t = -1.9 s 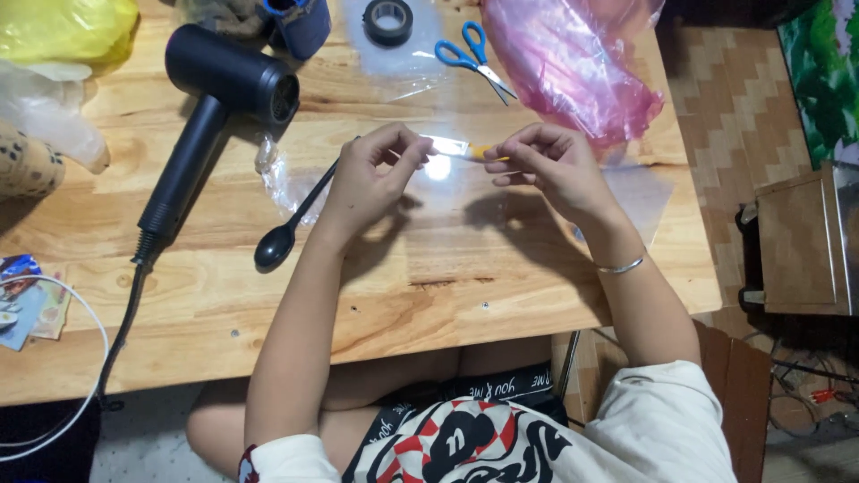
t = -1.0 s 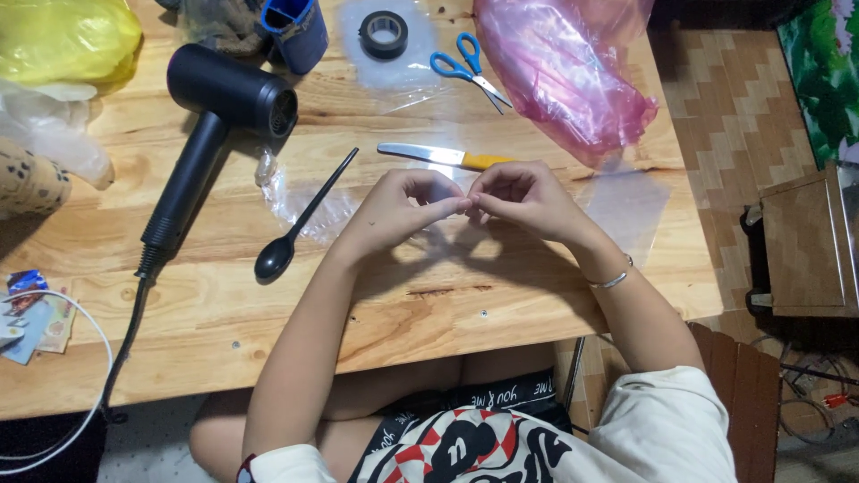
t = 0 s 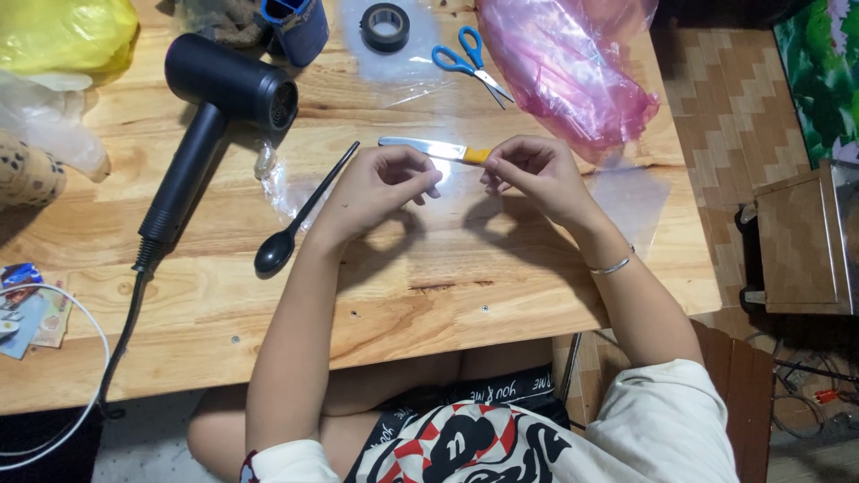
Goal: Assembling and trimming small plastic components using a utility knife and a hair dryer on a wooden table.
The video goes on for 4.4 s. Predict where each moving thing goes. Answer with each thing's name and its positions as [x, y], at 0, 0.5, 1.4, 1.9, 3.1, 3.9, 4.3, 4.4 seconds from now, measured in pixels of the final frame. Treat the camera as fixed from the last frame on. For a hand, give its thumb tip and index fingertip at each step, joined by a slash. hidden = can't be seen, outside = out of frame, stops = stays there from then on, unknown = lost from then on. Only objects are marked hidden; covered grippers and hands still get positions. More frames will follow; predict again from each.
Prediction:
yellow-handled knife: [460, 153] [460, 153] [460, 153] [460, 153] [512, 99] [451, 181] [455, 173] [455, 169]
small clear plastic pouch: [458, 193] [457, 186] [451, 180] [455, 181] [325, 106] [407, 165] [411, 177] [411, 178]
left hand: [439, 180]/[444, 173] [429, 164]/[430, 162] [422, 156]/[414, 157] [448, 167]/[443, 141] [314, 96]/[319, 85] [390, 137]/[397, 134] [398, 145]/[409, 131] [400, 147]/[408, 127]
right hand: [488, 162]/[485, 161] [496, 147]/[493, 147] [492, 144]/[488, 145] [489, 146]/[487, 145] [538, 132]/[509, 140] [478, 189]/[473, 188] [480, 184]/[477, 173] [479, 187]/[477, 169]

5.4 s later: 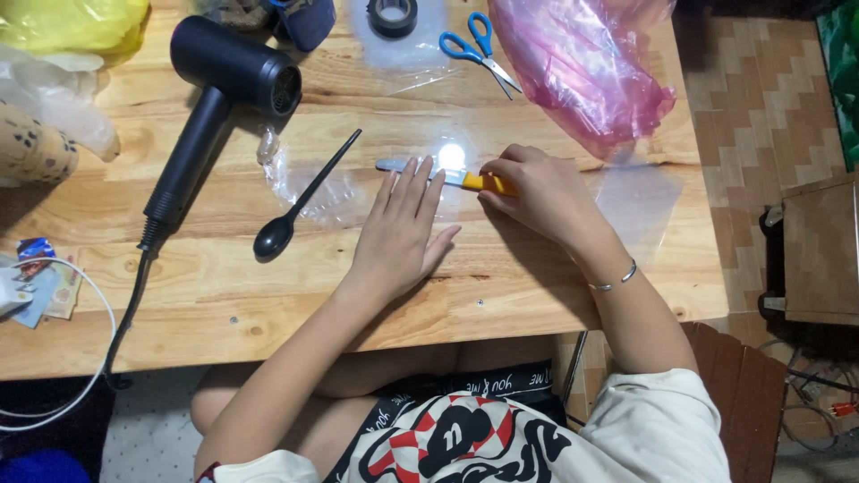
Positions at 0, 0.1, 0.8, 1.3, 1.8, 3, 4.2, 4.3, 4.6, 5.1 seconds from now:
left hand: [458, 228]/[443, 170] [466, 249]/[444, 177] [469, 264]/[445, 187] [466, 259]/[443, 187] [457, 252]/[443, 187] [456, 252]/[443, 189] [452, 252]/[443, 183] [451, 252]/[442, 183] [451, 252]/[443, 183] [448, 239]/[418, 173]

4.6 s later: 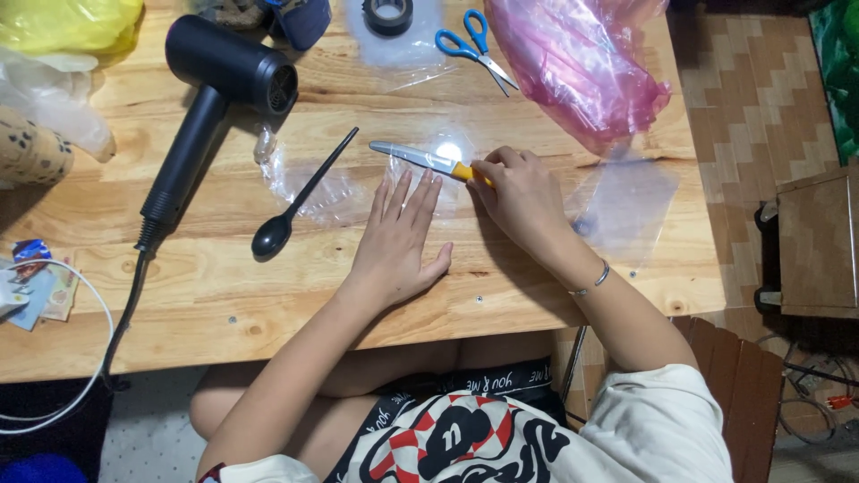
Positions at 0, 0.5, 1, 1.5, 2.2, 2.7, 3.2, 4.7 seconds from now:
yellow-handled knife: [451, 168] [452, 171] [459, 173] [456, 168] [448, 167] [468, 172] [471, 173] [480, 175]
left hand: [450, 249]/[441, 180] [447, 236]/[417, 171] [451, 237]/[414, 176] [445, 237]/[413, 176] [444, 238]/[414, 176] [445, 239]/[418, 173] [445, 242]/[440, 187] [442, 242]/[441, 187]
right hand: [478, 182]/[475, 169] [482, 189]/[483, 173] [490, 193]/[490, 178] [486, 188]/[485, 170] [478, 183]/[474, 167] [497, 189]/[497, 174] [502, 193]/[502, 178] [512, 192]/[509, 180]

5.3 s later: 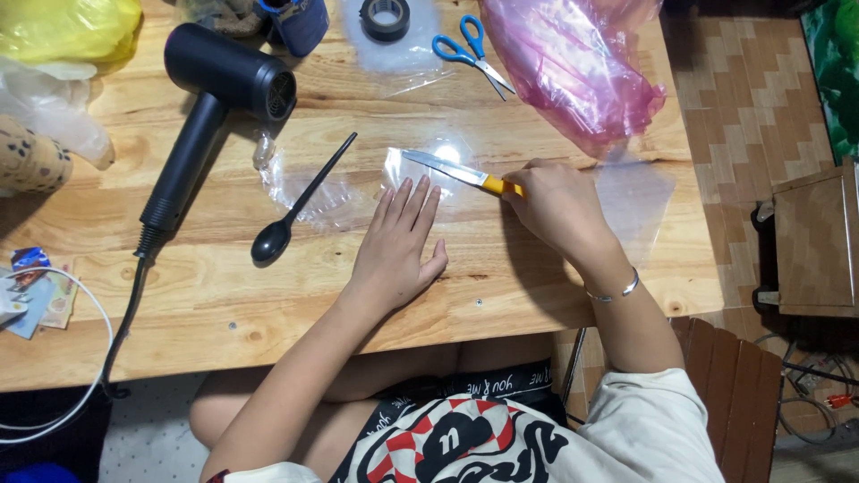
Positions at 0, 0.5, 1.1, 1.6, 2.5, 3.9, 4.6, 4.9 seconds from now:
yellow-handled knife: [482, 180] [483, 180] [490, 164] [511, 131] [505, 127] stops
black plastic spoon: [302, 200] [302, 200] [302, 200] [302, 200] [302, 200] [289, 186] stops
left hand: [442, 246]/[441, 190] [441, 244]/[445, 192] [442, 245]/[447, 194] [442, 227]/[435, 201] [378, 185]/[363, 159] [335, 174]/[287, 146] [373, 83]/[374, 71] [362, 94]/[366, 77]
right hand: [514, 200]/[510, 187] [513, 199]/[510, 189] [514, 196]/[512, 183] [518, 158]/[527, 141] [435, 195]/[433, 165] [422, 199]/[418, 161] [435, 191]/[446, 155] [438, 178]/[449, 181]

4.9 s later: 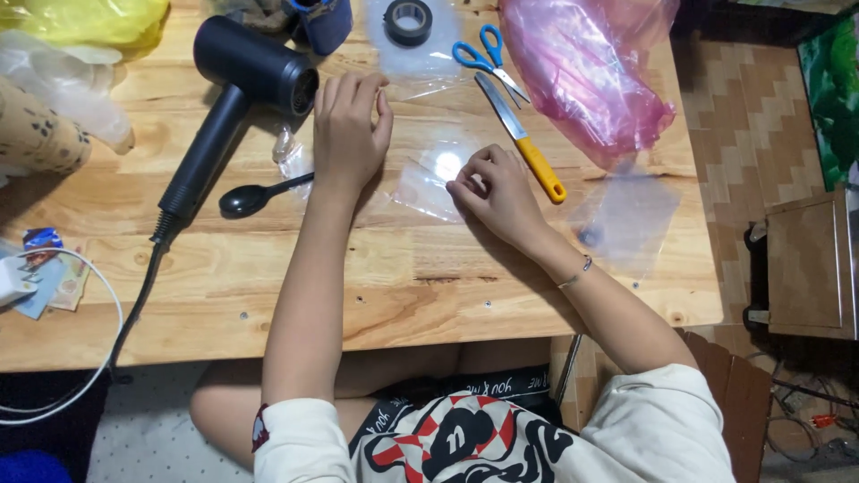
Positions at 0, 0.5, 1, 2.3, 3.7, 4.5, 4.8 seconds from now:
small clear plastic pouch: [432, 184] hidden hidden hidden [528, 205] [477, 171] [467, 169]
left hand: [381, 97]/[385, 82] [369, 82]/[341, 79] [363, 32]/outside [292, 404]/[276, 395] [318, 418]/[311, 403] [485, 140]/[484, 139] [462, 151]/[465, 150]
right hand: [449, 183]/[460, 186] [426, 47]/[423, 47] [420, 50]/[404, 51] [394, 19]/outside [540, 119]/[526, 175] [496, 162]/[485, 125] [496, 154]/[484, 138]

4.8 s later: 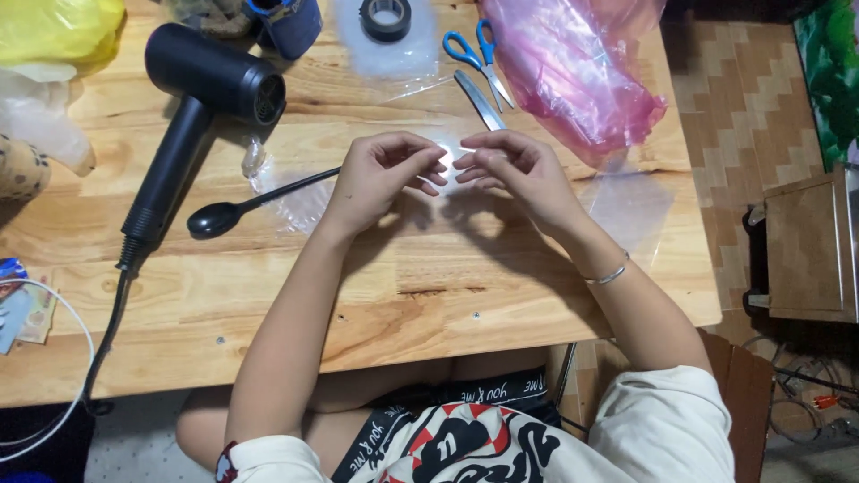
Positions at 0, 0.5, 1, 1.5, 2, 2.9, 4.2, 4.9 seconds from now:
small clear plastic pouch: [447, 172] [455, 171] [458, 174] [459, 176] [458, 177] [458, 184] stops
left hand: [441, 153]/[445, 151] [445, 148]/[450, 150] [453, 162]/[455, 159] [453, 159]/[455, 158] [456, 162]/[457, 160] [463, 172]/[463, 167] [466, 181]/[468, 175] [467, 179]/[466, 171]
right hand: [477, 155]/[465, 138] [466, 169]/[465, 171] [462, 173]/[460, 173] [460, 179]/[458, 177] [460, 179]/[458, 174] [463, 175]/[466, 168] [470, 179]/[471, 181] [467, 179]/[468, 179]

